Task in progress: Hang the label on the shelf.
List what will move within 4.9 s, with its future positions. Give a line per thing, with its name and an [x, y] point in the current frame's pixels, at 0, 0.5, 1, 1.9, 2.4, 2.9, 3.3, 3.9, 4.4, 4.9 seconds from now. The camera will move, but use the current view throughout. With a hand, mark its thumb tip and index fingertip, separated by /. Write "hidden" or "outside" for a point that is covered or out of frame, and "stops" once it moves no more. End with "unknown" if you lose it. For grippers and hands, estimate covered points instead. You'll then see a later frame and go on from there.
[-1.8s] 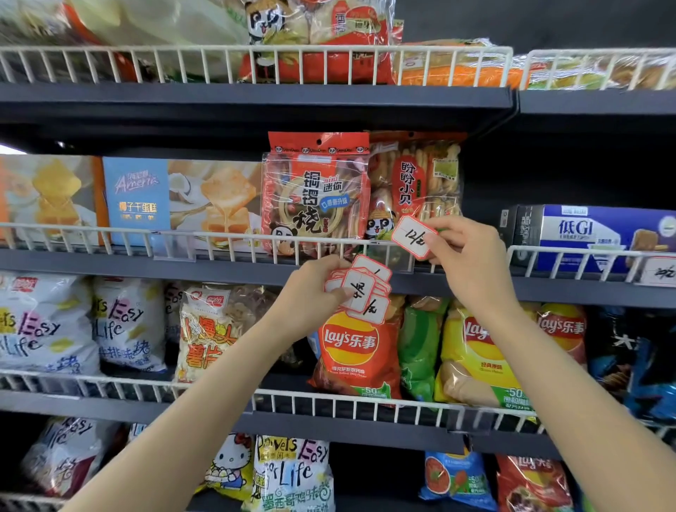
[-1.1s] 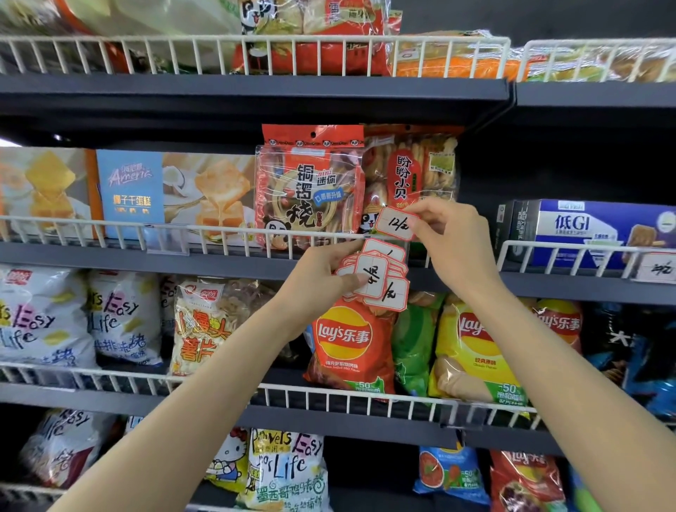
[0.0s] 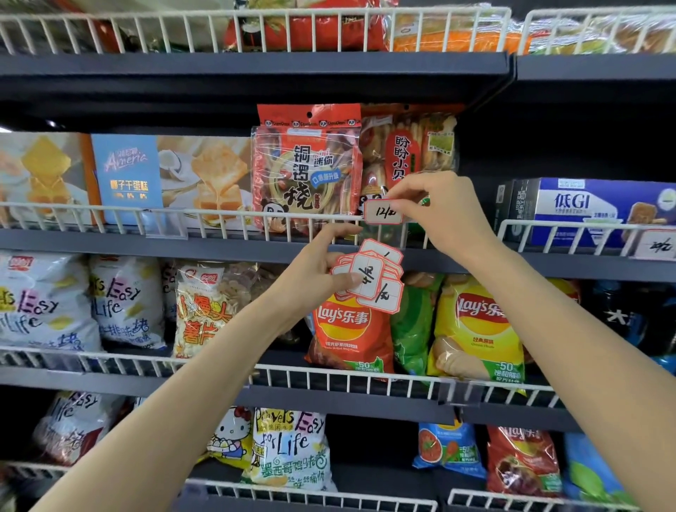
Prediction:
stack of red-bordered price labels: [373, 277] [373, 273] [374, 271] [334, 268] [134, 269] [73, 281] [98, 267] [133, 252] [141, 255] [129, 269]
12 yuan price label: [383, 212] [386, 234] stops
20 yuan price label: hidden hidden hidden hidden hidden [78, 239] [129, 217] [162, 205] [163, 202] [150, 202]
left hand: [360, 277]/[362, 235] [362, 273]/[361, 231] [363, 270]/[362, 230] [324, 272]/[327, 252] [130, 272]/[130, 254] [65, 281]/[67, 260] [89, 268]/[94, 244] [113, 250]/[132, 214] [121, 255]/[143, 218] [114, 264]/[134, 218]
right hand: [392, 198]/[384, 197] [397, 208]/[396, 211] [396, 214]/[394, 216] [355, 257]/[347, 262] [150, 250]/[137, 253] [80, 253]/[74, 254] [130, 228]/[130, 224] [165, 209]/[158, 194] [169, 195]/[162, 188] [152, 189]/[146, 187]

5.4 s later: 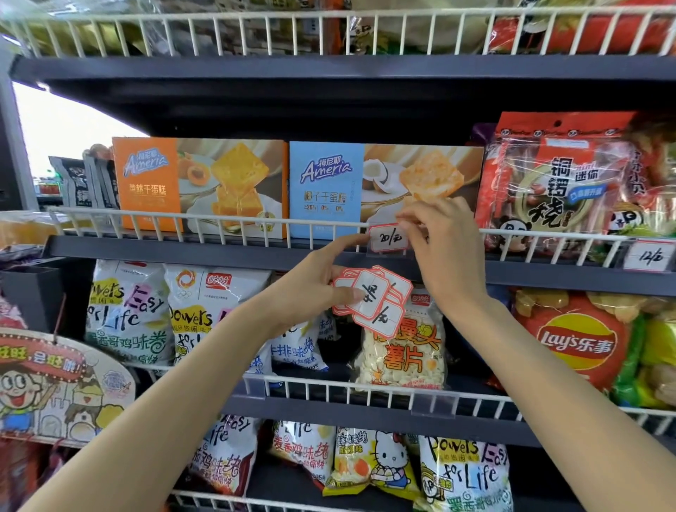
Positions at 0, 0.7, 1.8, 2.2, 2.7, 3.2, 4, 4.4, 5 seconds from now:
stack of red-bordered price labels: [376, 299] [374, 298] [372, 271] [346, 291] [322, 348] [242, 388] [209, 408] [201, 429] [193, 430]
left hand: [364, 294]/[374, 239] [364, 291]/[374, 237] [361, 272]/[364, 251] [332, 291]/[337, 267] [310, 353]/[313, 331] [230, 388]/[238, 368] [204, 412]/[207, 386] [201, 432]/[212, 401] [187, 430]/[202, 400]
right hand: [403, 219]/[398, 215] [402, 228]/[403, 225] [395, 259]/[386, 263] [368, 283]/[363, 277] [332, 340]/[337, 333] [253, 380]/[258, 387] [243, 391]/[216, 396] [215, 402]/[211, 410] [231, 398]/[231, 396]

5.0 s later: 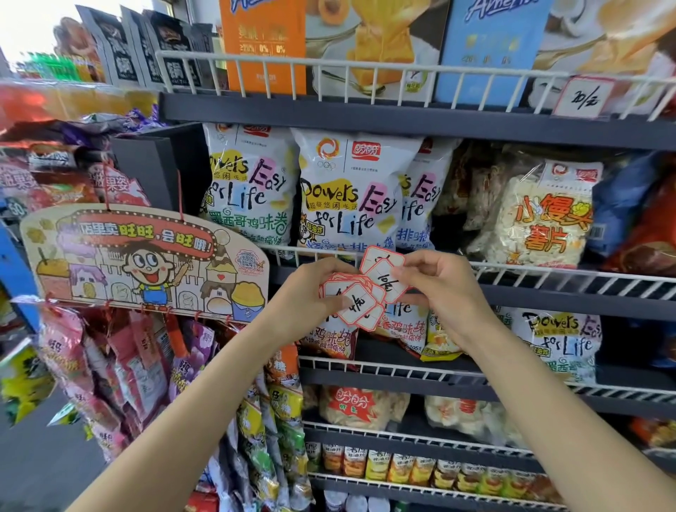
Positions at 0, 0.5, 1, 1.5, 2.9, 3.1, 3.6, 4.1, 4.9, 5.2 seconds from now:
stack of red-bordered price labels: [357, 298] [361, 291] [352, 283] [366, 288] [351, 286] [350, 286] [346, 287] [348, 285] [339, 283] [326, 288]
4 yuan price label: hidden hidden hidden hidden hidden hidden hidden hidden [376, 272] [392, 264]
left hand: [351, 297]/[360, 272] [355, 293]/[360, 269] [349, 285]/[353, 265] [358, 297]/[361, 270] [348, 276]/[349, 271] [347, 277]/[347, 268] [348, 292]/[341, 271] [357, 286]/[346, 268] [339, 282]/[333, 264] [323, 285]/[318, 270]
right hand: [391, 270]/[389, 268] [385, 272]/[386, 273] [402, 267]/[400, 244] [393, 249]/[383, 255] [365, 289]/[368, 284] [361, 288]/[372, 278] [356, 302]/[364, 276] [366, 276]/[365, 279] [381, 262]/[384, 273] [400, 252]/[395, 256]

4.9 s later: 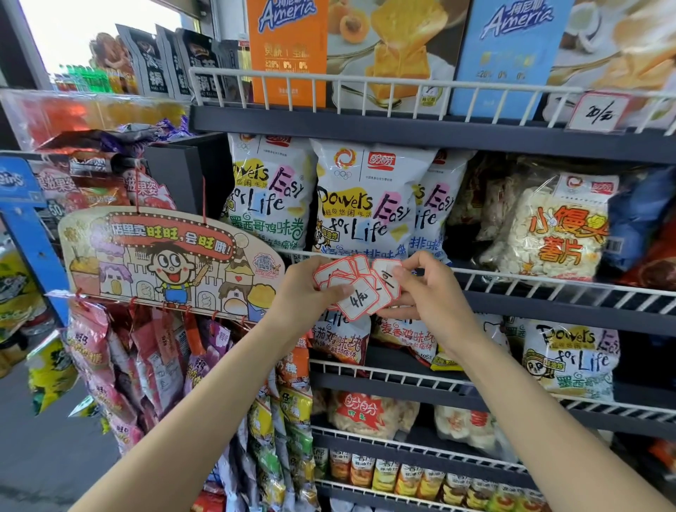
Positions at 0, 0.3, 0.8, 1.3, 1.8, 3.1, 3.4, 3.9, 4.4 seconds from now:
stack of red-bordered price labels: [352, 287] [339, 292] [352, 285] [377, 300] [369, 311] [368, 310] [369, 309] [377, 304] [371, 305]
4 yuan price label: [388, 278] [404, 270] [395, 264] [398, 254] [390, 260] [386, 274] stops
left hand: [352, 287]/[346, 269] [336, 289]/[332, 274] [348, 285]/[344, 269] [377, 300]/[369, 263] [367, 313]/[368, 269] [366, 310]/[367, 267] [366, 311]/[367, 267] [376, 303]/[372, 261] [372, 304]/[367, 260]
right hand: [393, 268]/[396, 279] [412, 259]/[407, 263] [399, 258]/[390, 239] [405, 247]/[403, 247] [394, 251]/[392, 250] [395, 269]/[396, 263] [405, 280]/[399, 270] [407, 268]/[395, 256] [402, 272]/[391, 261]

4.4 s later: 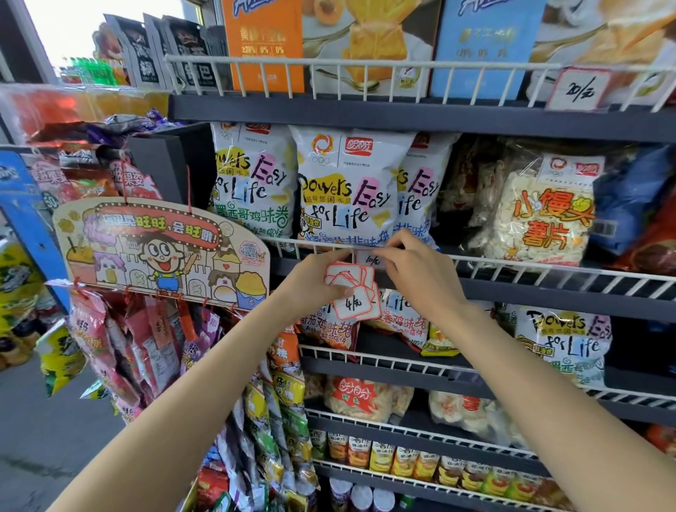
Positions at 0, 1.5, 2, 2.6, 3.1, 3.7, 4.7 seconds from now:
stack of red-bordered price labels: [353, 291] [351, 297] [355, 292] [458, 268] [579, 307] [583, 310] [560, 321]
4 yuan price label: hidden hidden hidden [479, 285] [618, 267] [606, 266] [573, 282]
left hand: [354, 290]/[350, 248] [350, 297]/[352, 253] [354, 291]/[353, 250] [464, 273]/[462, 273] [588, 299]/[564, 273] [592, 307]/[560, 272] [567, 317]/[548, 274]
right hand: [384, 259]/[374, 248] [382, 254]/[379, 250] [385, 249]/[394, 243] [478, 274]/[479, 273] [624, 262]/[624, 243] [611, 257]/[614, 259] [588, 271]/[582, 267]

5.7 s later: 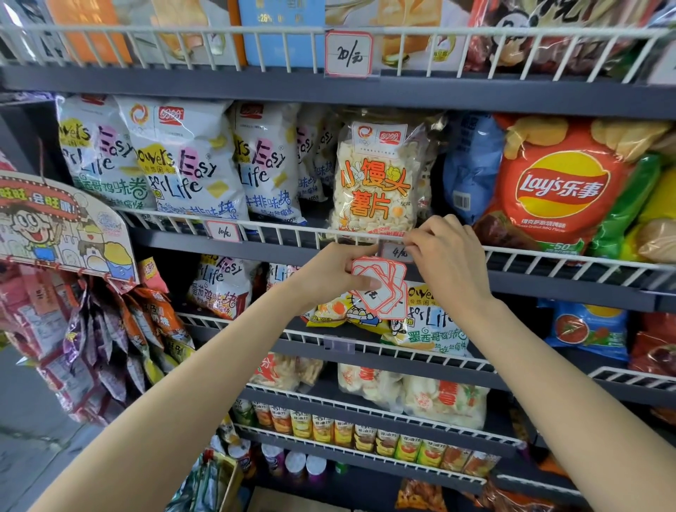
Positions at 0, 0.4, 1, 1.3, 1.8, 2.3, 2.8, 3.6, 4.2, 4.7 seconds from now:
stack of red-bordered price labels: [380, 286] [383, 260] [455, 266] [567, 280] [655, 292] [615, 266] [616, 266] [554, 309] [672, 322] outside
5 yuan price label: hidden hidden hidden hidden hidden [622, 267] [628, 262] [638, 253] outside outside
left hand: [383, 286]/[380, 245] [381, 261]/[383, 236] [441, 257]/[457, 259] [561, 277]/[560, 267] [646, 300]/[641, 272] [611, 261]/[600, 249] [619, 263]/[612, 251] [556, 308]/[545, 282] outside/[633, 271] outside/[631, 270]
right hand: [418, 255]/[414, 245] [403, 232]/[395, 237] [472, 275]/[469, 257] [586, 297]/[575, 269] outside [638, 299]/[641, 283] [625, 280]/[659, 277] [643, 253]/[642, 246] outside outside

